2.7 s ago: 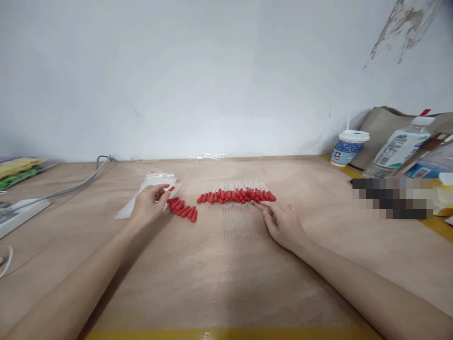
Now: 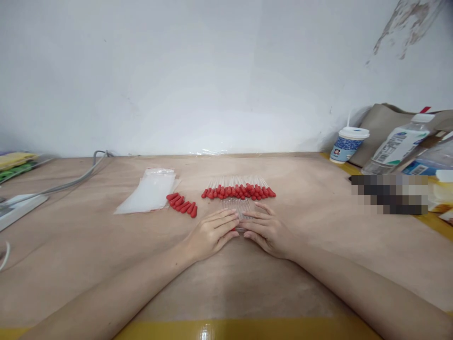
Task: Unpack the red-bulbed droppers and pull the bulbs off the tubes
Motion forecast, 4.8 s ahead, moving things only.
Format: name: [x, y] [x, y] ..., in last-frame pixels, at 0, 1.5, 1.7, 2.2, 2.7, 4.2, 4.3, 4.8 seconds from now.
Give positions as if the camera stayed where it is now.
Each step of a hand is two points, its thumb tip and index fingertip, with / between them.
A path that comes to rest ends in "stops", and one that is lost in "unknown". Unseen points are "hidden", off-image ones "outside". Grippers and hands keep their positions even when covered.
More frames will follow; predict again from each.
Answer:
red-bulbed clear dropper: [239, 228] [175, 190] [174, 190] hidden hidden hidden hidden hidden
red-bulbed clear dropper: [207, 190] [207, 190] [207, 190] [207, 190] [207, 189] [241, 228] [241, 229] [240, 234]
left hand: [236, 234]/[244, 224] [180, 191]/[174, 189] [178, 187]/[172, 190] [202, 195]/[198, 196] [206, 194]/[201, 197] [239, 232]/[245, 227] [239, 232]/[245, 227] [236, 237]/[241, 233]
right hand: [247, 234]/[238, 227] [261, 210]/[257, 209] [255, 215]/[254, 211] [251, 224]/[252, 212] [256, 221]/[254, 209] [247, 234]/[239, 225] [247, 234]/[239, 224] [250, 238]/[243, 237]

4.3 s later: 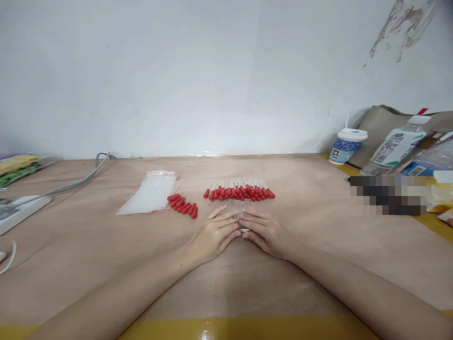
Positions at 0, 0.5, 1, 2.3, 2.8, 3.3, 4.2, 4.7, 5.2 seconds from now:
red-bulbed clear dropper: [241, 230] [240, 234] [215, 209] [181, 194] hidden hidden hidden hidden hidden
red-bulbed clear dropper: [210, 189] [210, 189] [210, 189] [210, 189] [210, 189] [208, 190] [233, 227] [236, 228] [238, 231]
left hand: [238, 233]/[244, 227] [236, 237]/[241, 233] [208, 212]/[213, 206] [191, 200]/[183, 199] [206, 192]/[201, 196] [210, 191]/[202, 197] [222, 230]/[218, 231] [233, 231]/[240, 223] [231, 232]/[238, 229]
right hand: [246, 234]/[238, 225] [249, 238]/[243, 237] [265, 214]/[259, 211] [252, 226]/[253, 219] [251, 225]/[251, 218] [252, 223]/[252, 213] [246, 231]/[239, 226] [245, 232]/[238, 221] [246, 234]/[240, 231]

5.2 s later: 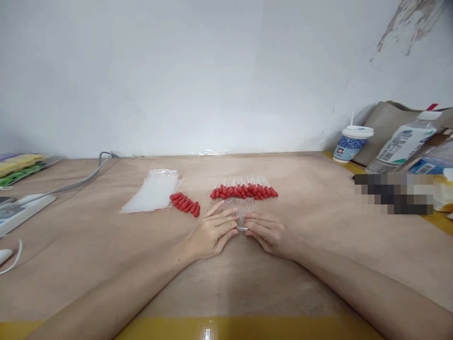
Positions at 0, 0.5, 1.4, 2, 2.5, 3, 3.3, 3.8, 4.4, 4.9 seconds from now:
red-bulbed clear dropper: [241, 230] [242, 235] [242, 240] [193, 196] [194, 198] hidden hidden hidden hidden hidden
red-bulbed clear dropper: [215, 189] [215, 189] [215, 189] [215, 189] [215, 189] [215, 189] [215, 189] [234, 212] [240, 230] [242, 233]
left hand: [235, 231]/[242, 228] [234, 238]/[240, 236] [231, 244]/[237, 243] [191, 200]/[192, 192] [198, 201]/[196, 201] [216, 199]/[214, 193] [215, 192]/[213, 193] [220, 213]/[216, 200] [239, 235]/[244, 225] [238, 237]/[243, 233]
right hand: [250, 233]/[244, 230] [251, 239]/[246, 237] [259, 243]/[253, 238] [271, 208]/[262, 205] [263, 216]/[259, 212] [262, 221]/[257, 213] [260, 224]/[257, 210] [260, 221]/[257, 198] [249, 233]/[240, 228] [248, 236]/[246, 237]

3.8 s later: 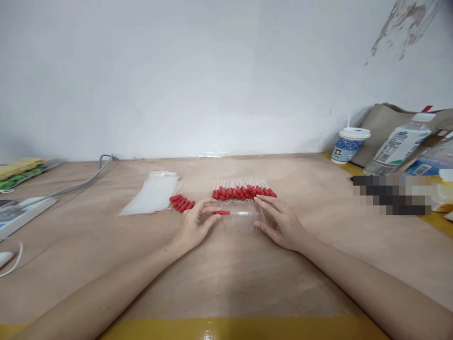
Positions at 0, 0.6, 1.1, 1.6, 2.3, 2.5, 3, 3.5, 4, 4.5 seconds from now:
red-bulbed clear dropper: [232, 213] [239, 231] [240, 234] [239, 238] [181, 190] [179, 194] [179, 194] hidden hidden hidden
left hand: [219, 215]/[215, 202] [238, 237]/[243, 226] [236, 239]/[242, 234] [231, 241]/[237, 238] [186, 191]/[183, 188] [188, 198]/[180, 197] [190, 199]/[178, 196] [182, 185]/[180, 189] [218, 189]/[223, 188] [218, 193]/[222, 192]
right hand: [259, 222]/[255, 199] [248, 235]/[239, 229] [247, 238]/[245, 239] [249, 240]/[246, 240] [273, 208]/[269, 206] [271, 211]/[265, 208] [265, 213]/[259, 211] [264, 212]/[259, 209] [262, 216]/[255, 213] [258, 214]/[251, 209]

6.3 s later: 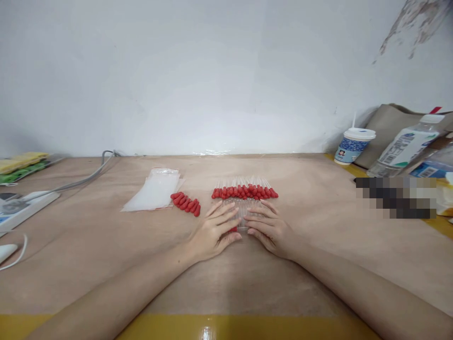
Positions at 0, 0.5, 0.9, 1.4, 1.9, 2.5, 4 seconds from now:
red-bulbed clear dropper: [242, 229] [243, 235] [242, 239] [241, 241] [225, 212] [235, 210] [276, 195]
left hand: [238, 235]/[245, 219] [238, 237]/[245, 236] [235, 241]/[242, 241] [233, 244]/[238, 244] [219, 219]/[225, 209] [223, 218]/[225, 209] [230, 229]/[235, 217]
right hand: [251, 231]/[244, 226] [249, 239]/[244, 238] [250, 242]/[247, 244] [253, 245]/[248, 243] [260, 209]/[253, 205] [241, 232]/[240, 212] [277, 198]/[280, 200]

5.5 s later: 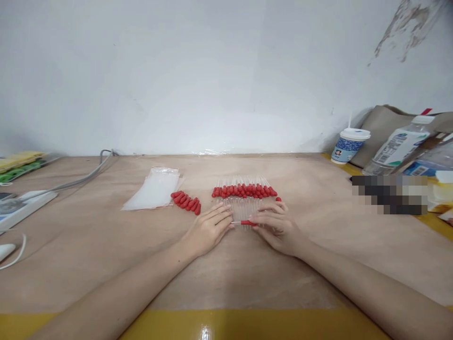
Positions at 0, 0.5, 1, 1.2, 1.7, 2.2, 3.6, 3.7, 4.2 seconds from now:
red-bulbed clear dropper: [240, 223] [238, 228] [238, 229] [239, 231] [239, 233] [283, 190] [280, 196] [279, 196] hidden
left hand: [234, 226]/[237, 220] [235, 232]/[237, 228] [233, 233]/[235, 232] [232, 235]/[235, 232] [230, 236]/[234, 235] [204, 211]/[216, 200] [226, 230]/[225, 212] [225, 230]/[225, 213] [223, 222]/[223, 206]
right hand: [257, 227]/[249, 221] [246, 232]/[240, 228] [248, 233]/[241, 228] [249, 234]/[242, 229] [256, 236]/[246, 231] [287, 195]/[287, 189] [280, 201]/[284, 197] [279, 200]/[283, 196] [248, 192]/[248, 185]

